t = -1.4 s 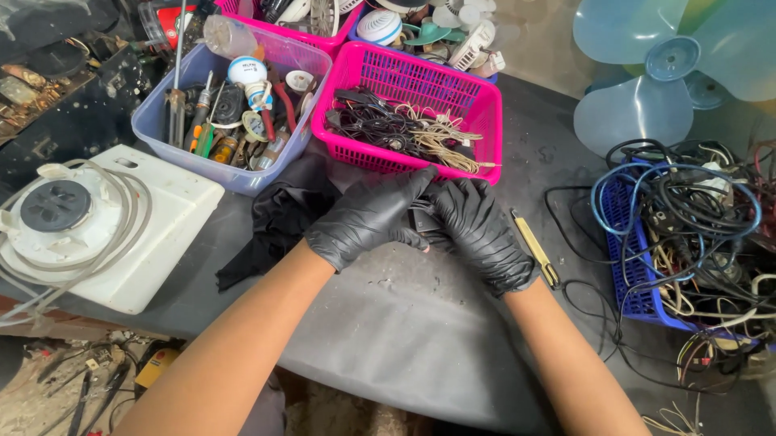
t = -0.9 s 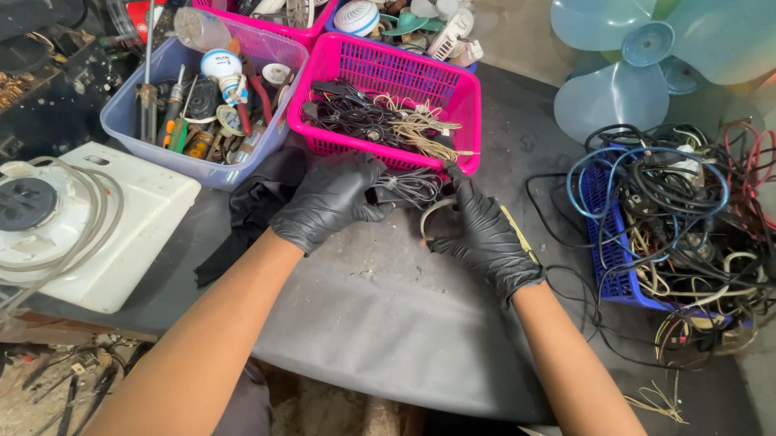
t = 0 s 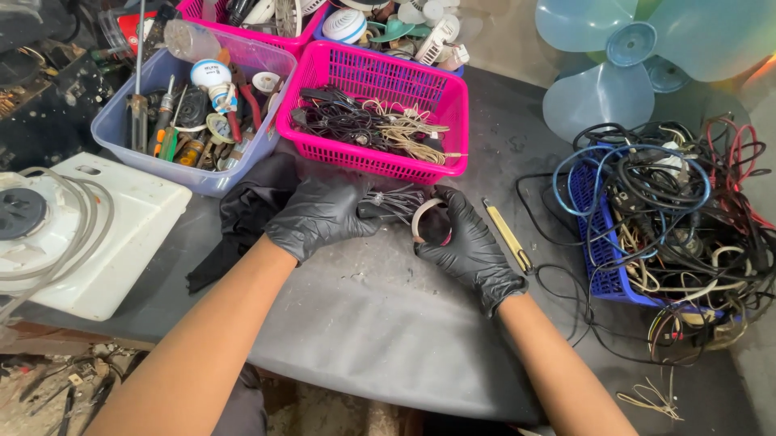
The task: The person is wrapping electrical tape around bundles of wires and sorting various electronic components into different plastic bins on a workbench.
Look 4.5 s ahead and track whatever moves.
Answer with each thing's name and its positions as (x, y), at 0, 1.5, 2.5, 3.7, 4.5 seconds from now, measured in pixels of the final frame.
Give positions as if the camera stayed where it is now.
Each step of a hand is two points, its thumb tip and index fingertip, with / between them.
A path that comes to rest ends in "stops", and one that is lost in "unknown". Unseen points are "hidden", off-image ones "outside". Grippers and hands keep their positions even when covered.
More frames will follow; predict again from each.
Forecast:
black power adapter with bundled cord: (376, 203) (371, 199) (400, 212) (380, 208) (364, 198)
thin roll of tape: (432, 223) (454, 235) (466, 230) (477, 230) (477, 230)
left hand: (385, 220)/(366, 202) (426, 215)/(423, 216) (435, 206)/(436, 193) (374, 227)/(394, 180) (368, 228)/(371, 171)
right hand: (407, 240)/(429, 192) (444, 252)/(440, 222) (464, 215)/(450, 196) (381, 223)/(391, 175) (369, 207)/(380, 160)

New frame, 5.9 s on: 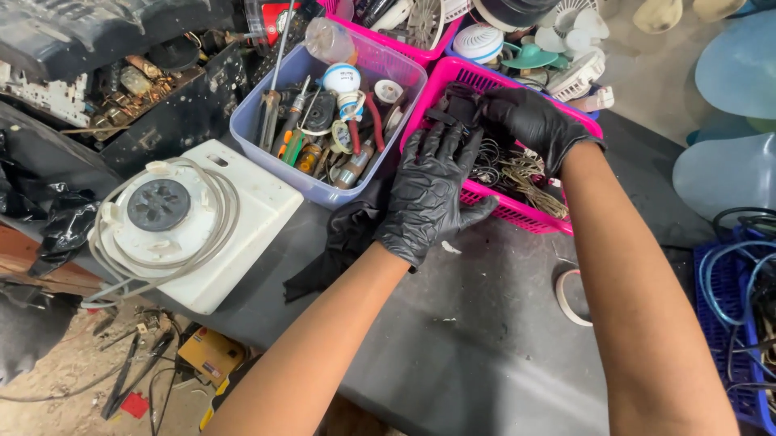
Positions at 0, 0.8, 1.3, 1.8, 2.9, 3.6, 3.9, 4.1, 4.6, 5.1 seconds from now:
blue cable: (727, 276) (727, 276) (727, 276) (727, 276) (680, 236) (663, 244) (697, 291) outside (721, 336) (689, 287)
tangled pile of mostly black cables: (752, 303) (752, 303) (752, 303) (752, 303) (752, 303) outside outside outside outside outside
left hand: (492, 210)/(483, 141) (488, 209)/(481, 142) (486, 208)/(483, 132) (497, 214)/(493, 132) (710, 313)/(714, 307) (609, 202)/(616, 221) (650, 237)/(642, 227) (769, 330)/outside (762, 277)/(763, 276) (638, 210)/(637, 218)
right hand: (469, 117)/(464, 106) (484, 109)/(483, 92) (472, 127)/(477, 111) (501, 134)/(525, 102) (773, 323)/outside (764, 339)/outside (751, 360)/outside (746, 359)/outside (763, 359)/outside (767, 361)/outside

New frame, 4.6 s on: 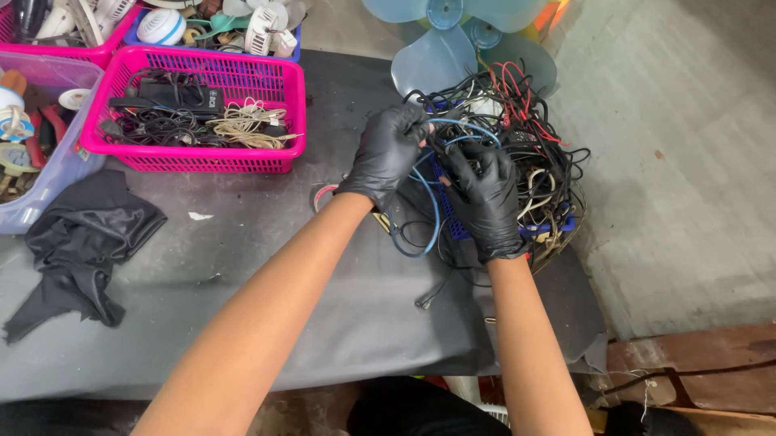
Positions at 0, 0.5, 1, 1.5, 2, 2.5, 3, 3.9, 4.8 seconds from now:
blue cable: (424, 176) (373, 148) (416, 168) (401, 182) (386, 209) (376, 193) (362, 162) (368, 164) (336, 158)
left hand: (427, 121)/(429, 120) (307, 104)/(318, 112) (447, 181)/(432, 175) (376, 141)/(379, 142) (430, 166)/(426, 123) (415, 156)/(429, 142) (370, 114)/(375, 121) (372, 134)/(375, 144) (348, 111)/(355, 111)
right hand: (443, 177)/(446, 150) (443, 176)/(446, 157) (454, 174)/(467, 170) (464, 173)/(468, 177) (471, 167)/(476, 169) (448, 172)/(465, 153) (485, 157)/(502, 162) (449, 162)/(481, 160) (470, 138)/(482, 144)

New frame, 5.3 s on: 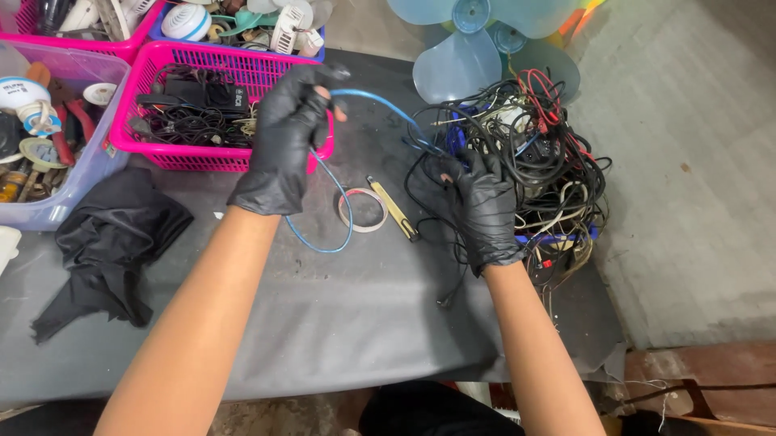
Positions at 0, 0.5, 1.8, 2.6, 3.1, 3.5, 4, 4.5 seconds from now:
blue cable: (333, 163) (274, 189) (292, 206) (287, 229) (319, 219) (285, 202) (271, 213) (201, 239)
left hand: (327, 91)/(335, 80) (354, 138)/(360, 102) (331, 103)/(297, 134) (445, 167)/(438, 164) (337, 127)/(335, 146) (305, 125)/(310, 143) (281, 140)/(289, 135) (169, 144)/(177, 153)
right hand: (447, 178)/(446, 158) (450, 184)/(456, 182) (450, 178)/(457, 179) (453, 186)/(465, 176) (473, 173)/(489, 157) (464, 177)/(473, 173) (413, 187)/(415, 178) (312, 165)/(323, 154)

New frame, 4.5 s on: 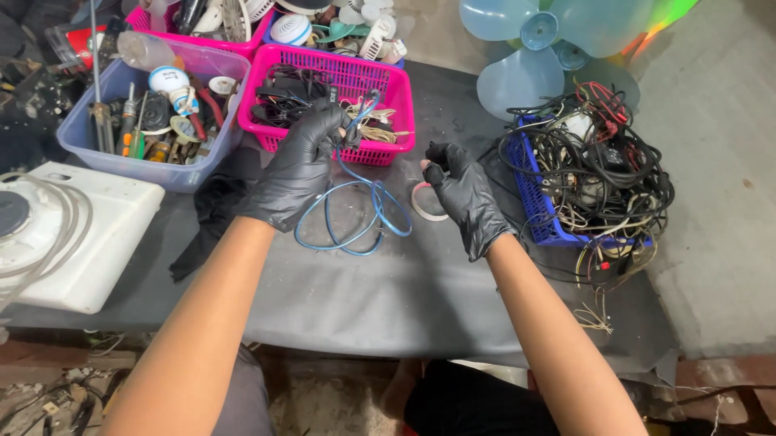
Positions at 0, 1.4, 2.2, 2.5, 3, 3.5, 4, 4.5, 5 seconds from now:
blue cable: (354, 200) (334, 203) (321, 175) (326, 172) (334, 173) (348, 170) (358, 169) (364, 165) (372, 193)
left hand: (348, 124)/(355, 131) (313, 125)/(321, 130) (278, 118)/(283, 121) (272, 113)/(274, 115) (277, 130)/(273, 119) (305, 124)/(306, 111) (336, 127)/(340, 129) (336, 122)/(345, 130) (386, 141)/(399, 119)
right hand: (421, 160)/(428, 153) (366, 176)/(369, 165) (329, 190)/(344, 189) (360, 184)/(360, 179) (410, 161)/(415, 158) (409, 155)/(424, 161) (390, 153)/(406, 137) (422, 131)/(423, 136) (425, 144)/(421, 145)

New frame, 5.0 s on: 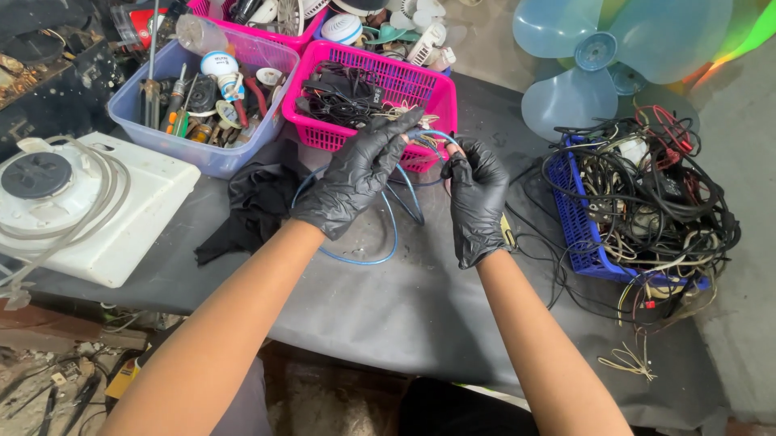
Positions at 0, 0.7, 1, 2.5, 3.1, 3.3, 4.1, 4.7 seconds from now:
blue cable: (390, 194) (399, 197) (403, 198) (404, 197) stops
left hand: (409, 137)/(426, 114) (425, 154)/(423, 139) (423, 146)/(418, 132) (409, 131)/(406, 125) (416, 125)/(412, 117) (423, 132)/(416, 122) (413, 130)/(420, 121) (427, 143)/(429, 134)
right hand: (451, 143)/(445, 145) (433, 154)/(429, 144) (414, 154)/(421, 139) (396, 160)/(395, 150) (404, 173)/(404, 161) (407, 174)/(413, 157) (413, 173)/(409, 168) (412, 166)/(407, 186)

